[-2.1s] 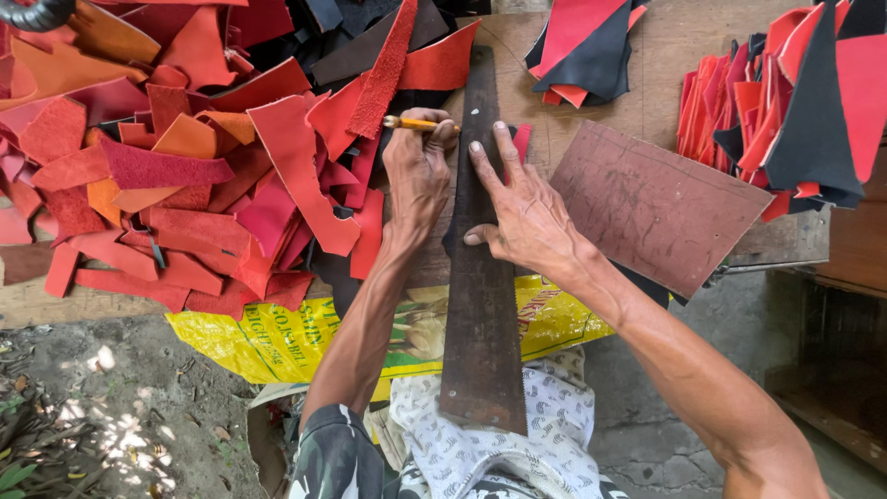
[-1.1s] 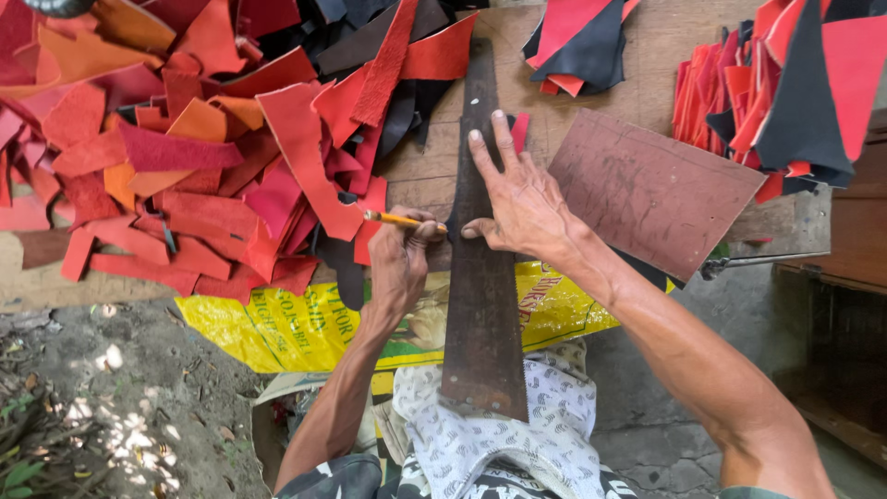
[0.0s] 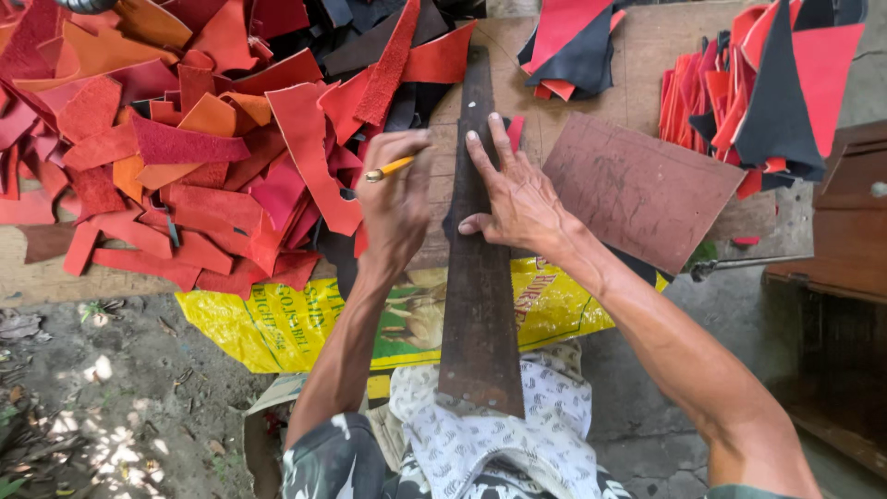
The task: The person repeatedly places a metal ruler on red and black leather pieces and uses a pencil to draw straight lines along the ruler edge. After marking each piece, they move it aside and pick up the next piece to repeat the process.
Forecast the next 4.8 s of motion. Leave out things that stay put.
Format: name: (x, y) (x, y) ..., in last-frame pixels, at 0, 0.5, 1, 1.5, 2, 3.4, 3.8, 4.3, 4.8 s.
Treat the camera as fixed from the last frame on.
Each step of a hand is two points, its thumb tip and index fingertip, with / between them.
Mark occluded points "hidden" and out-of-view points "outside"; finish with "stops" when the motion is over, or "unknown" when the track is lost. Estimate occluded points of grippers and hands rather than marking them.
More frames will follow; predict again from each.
metal saw-blade ruler: (480, 259) (447, 261) (361, 272) (359, 269) (376, 270) (406, 288) (370, 272) (367, 261) (369, 263)
yellow pencil: (394, 166) (389, 309) (290, 347) (298, 335) (297, 359) (351, 340) (329, 345) (330, 340) (332, 337)
red and black leather piece pair: (514, 140) (514, 140) (514, 140) (502, 161) outside hidden hidden hidden hidden
red and black leather piece pair: (572, 42) (572, 42) (572, 42) (572, 42) (572, 42) (473, 187) (466, 175) stops
left hand: (419, 164)/(422, 148) (416, 316)/(416, 316) (318, 348)/(311, 330) (322, 336)/(324, 331) (324, 352)/(317, 328) (373, 353)/(386, 338) (344, 359)/(352, 359) (347, 355)/(356, 354) (347, 349)/(355, 351)
right hand: (467, 230)/(474, 129) (497, 190)/(505, 138) (526, 174)/(529, 139) (526, 143)/(542, 108) outside (503, 223)/(514, 189) (516, 234)/(516, 215) (511, 238)/(510, 214) (499, 245)/(509, 213)

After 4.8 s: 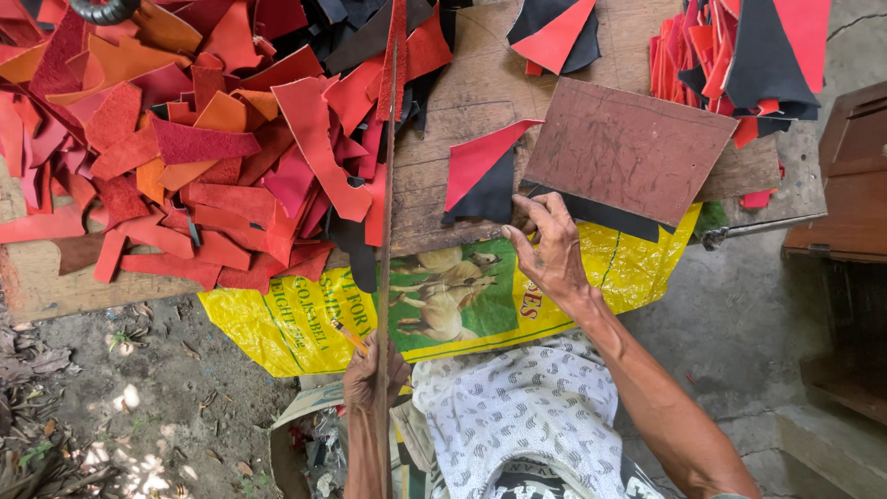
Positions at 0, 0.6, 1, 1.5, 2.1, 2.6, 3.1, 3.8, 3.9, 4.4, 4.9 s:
metal saw-blade ruler: (384, 263) (384, 264) (466, 269) (463, 258) (464, 252) (458, 247) (460, 246) (460, 245) (459, 242) stops
yellow pencil: (352, 337) (350, 339) (407, 308) (418, 308) (421, 282) (415, 281) (419, 285) (422, 280) (405, 287) (393, 214) (407, 212)
left hand: (368, 348)/(376, 350) (368, 350)/(376, 349) (436, 313)/(446, 298) (442, 309)/(450, 298) (445, 279)/(450, 263) (439, 277)/(447, 265) (443, 277)/(449, 267) (441, 281)/(441, 267) (421, 288)/(417, 272) (422, 210)/(419, 207) (430, 212)/(424, 206)
right hand: (508, 230)/(515, 198) (499, 233)/(513, 189) (518, 211)/(514, 184) (455, 186)/(454, 142) (456, 187)/(453, 149) (455, 188)/(453, 147) (455, 187)/(451, 149) (453, 192)/(447, 145) (448, 217)/(448, 146) (457, 224)/(454, 147) (458, 223)/(453, 148)

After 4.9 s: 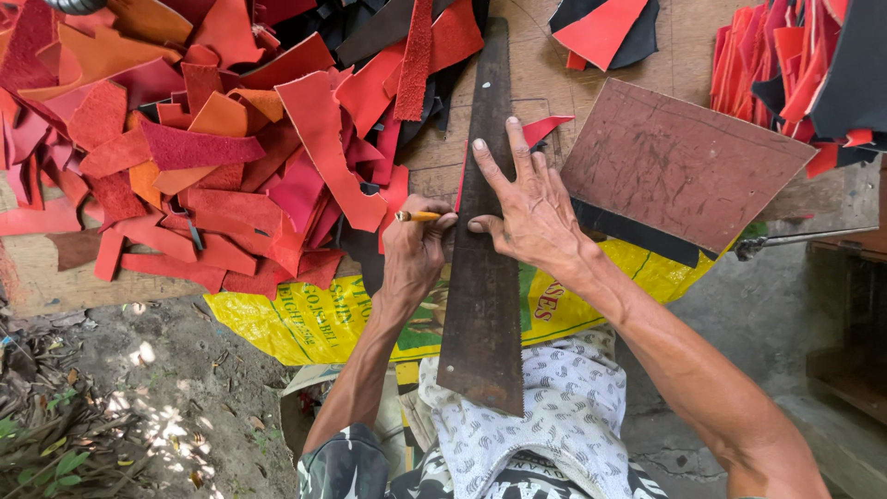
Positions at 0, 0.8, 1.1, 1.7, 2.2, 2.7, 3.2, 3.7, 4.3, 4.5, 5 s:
metal saw-blade ruler: (484, 247) (484, 246) (487, 244) (488, 243) (488, 242) (488, 246) (483, 249) (481, 252) (482, 256) (482, 263) (296, 233)
yellow pencil: (423, 216) (414, 198) (422, 200) (428, 140) (428, 141) (414, 158) (414, 221) (415, 218) (423, 255) (439, 308) (297, 375)
left hand: (449, 216)/(442, 211) (445, 197)/(440, 195) (448, 194)/(445, 190) (455, 148)/(450, 146) (455, 141)/(453, 139) (449, 151)/(447, 150) (442, 200)/(442, 196) (443, 212)/(445, 205) (425, 274)/(426, 265) (452, 312)/(449, 305) (338, 360)/(336, 342)
right hand: (478, 226)/(479, 143) (475, 228)/(478, 143) (477, 227)/(476, 141) (477, 228)/(480, 142) (475, 226)/(481, 141) (477, 229)/(480, 142) (475, 228)/(476, 145) (476, 228)/(475, 143) (472, 231)/(478, 146) (476, 229)/(484, 148) (506, 179)/(489, 123)

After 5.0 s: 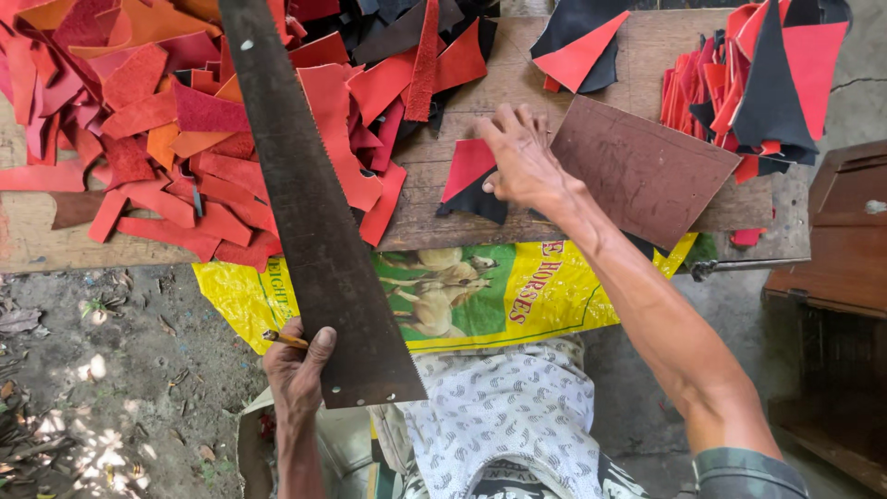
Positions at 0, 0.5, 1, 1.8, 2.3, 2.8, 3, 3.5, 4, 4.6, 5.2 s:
metal saw-blade ruler: (308, 208) (353, 252) (470, 295) (466, 247) (466, 247) (466, 243) (464, 236) (467, 231) (470, 229) stops
yellow pencil: (288, 340) (301, 318) (408, 315) (416, 269) (421, 269) (423, 273) (407, 271) (403, 142) (415, 123) (424, 123) (421, 171)
red and black leather piece pair: (474, 177) (487, 194) (469, 183) stops
left hand: (329, 329)/(329, 315) (336, 325)/(340, 301) (435, 327)/(445, 316) (440, 269)/(443, 261) (444, 267)/(444, 262) (446, 266)/(444, 260) (430, 275)/(425, 266) (431, 129)/(426, 126) (443, 122)/(437, 122) (444, 132)/(439, 130) (444, 171)/(436, 169)
right hand: (493, 184)/(481, 135) (507, 199)/(507, 189) (528, 215)/(521, 200) (459, 191)/(455, 143) (453, 199)/(456, 137) (450, 213)/(458, 137) (453, 210)/(459, 135) (456, 208)/(455, 136) stops

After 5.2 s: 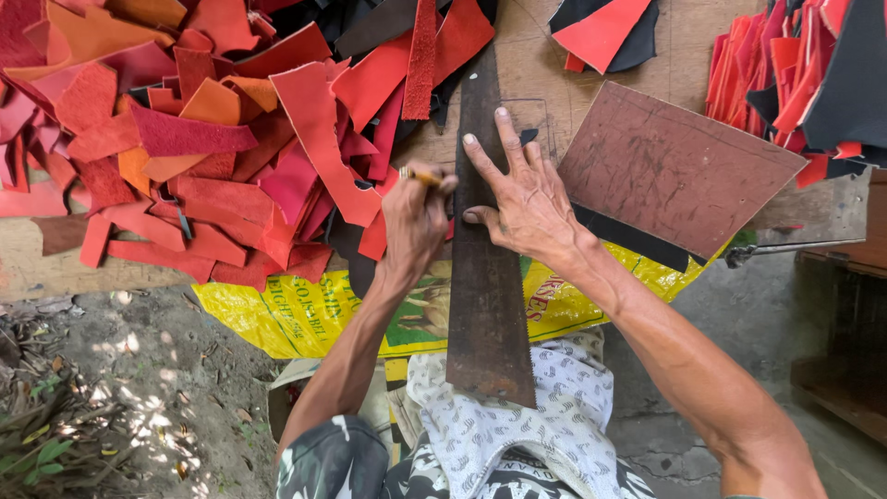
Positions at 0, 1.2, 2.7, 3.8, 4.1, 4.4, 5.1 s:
metal saw-blade ruler: (486, 249) (487, 260) (352, 262) (369, 225) (368, 204) (355, 207) (353, 213)
yellow pencil: (425, 177) (419, 304) (291, 340) (313, 317) (323, 299) (312, 299) hidden
red and black leather piece pair: (485, 187) (485, 187) (485, 187) (510, 211) (545, 194) outside outside
orange-red and black leather piece pair: (601, 30) (601, 30) (601, 30) (601, 30) (601, 30) (601, 30) (631, 19)
left hand: (452, 177)/(443, 175) (427, 307)/(426, 300) (307, 334)/(302, 325) (347, 318)/(355, 310) (348, 292)/(351, 289) (339, 291)/(341, 282) (341, 292)/(339, 281)
right hand: (473, 217)/(470, 138) (471, 218)/(475, 142) (498, 190)/(552, 126) (540, 207)/(534, 156) (575, 197)/(578, 171) outside outside

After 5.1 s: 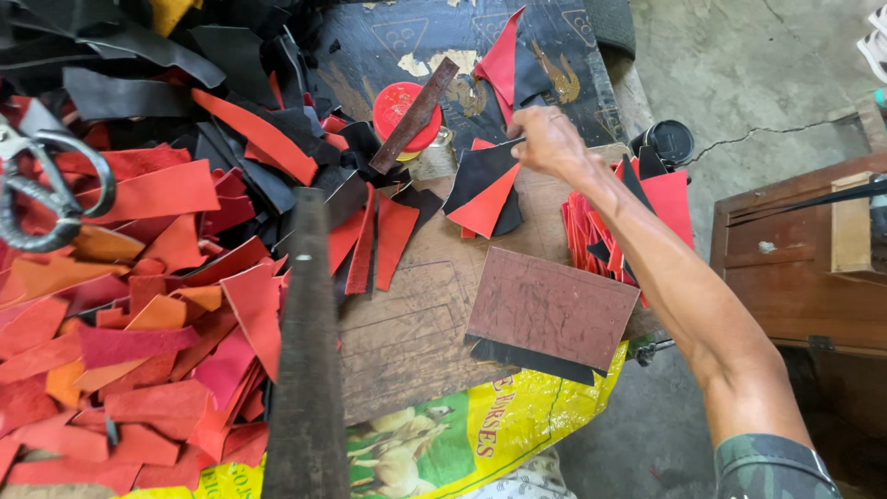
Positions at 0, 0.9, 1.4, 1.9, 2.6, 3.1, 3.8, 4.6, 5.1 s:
metal saw-blade ruler: (308, 381) (308, 413) (303, 395) (314, 404) (420, 425) (424, 404) (424, 396) stops
yellow pencil: hidden outside outside outside (365, 484) (380, 471) (386, 411) stops
orange-red and black leather piece pair: (484, 189) (463, 322) (463, 322) (463, 322) (425, 309) (416, 312) stops
left hand: (304, 469)/(300, 458) outside outside outside (394, 481)/(403, 487) (402, 462)/(407, 472) (409, 409)/(409, 390) stops
right hand: (513, 151)/(512, 134) (521, 254)/(510, 242) (519, 365)/(506, 359) (508, 367)/(494, 377) (442, 363)/(438, 378) (413, 339)/(409, 306) (408, 332)/(399, 295) (404, 330)/(390, 293) (405, 329)/(391, 291)

